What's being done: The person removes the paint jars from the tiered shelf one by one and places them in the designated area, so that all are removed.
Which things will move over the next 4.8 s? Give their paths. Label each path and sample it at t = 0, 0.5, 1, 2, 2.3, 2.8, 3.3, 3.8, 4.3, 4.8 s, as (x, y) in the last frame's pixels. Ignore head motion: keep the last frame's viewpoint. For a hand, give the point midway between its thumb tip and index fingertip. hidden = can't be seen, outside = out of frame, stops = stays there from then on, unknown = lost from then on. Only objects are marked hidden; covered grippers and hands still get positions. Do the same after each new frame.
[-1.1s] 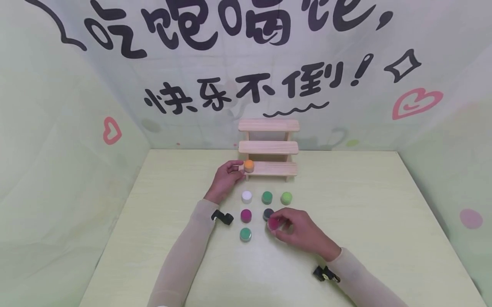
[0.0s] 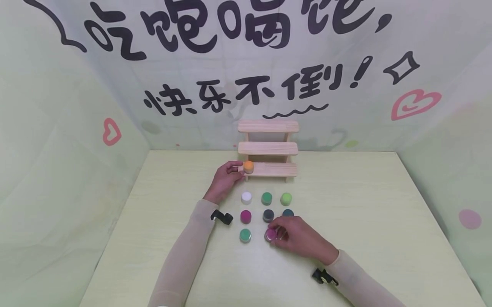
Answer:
orange paint jar: (248, 166) (248, 166) (248, 166) (248, 166) (248, 166) (248, 166) (248, 167) (249, 167) (252, 168) (258, 169)
right hand: (272, 239) (271, 233) (271, 221) (261, 190) (258, 180) (254, 166) (248, 165) (247, 167) (252, 169) (257, 171)

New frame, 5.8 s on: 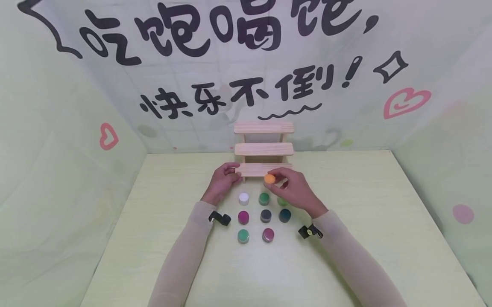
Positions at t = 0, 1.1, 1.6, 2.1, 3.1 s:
orange paint jar: (269, 180) (278, 196) (284, 203) (288, 217) (288, 233)
right hand: (267, 182) (276, 198) (282, 206) (289, 220) (290, 238)

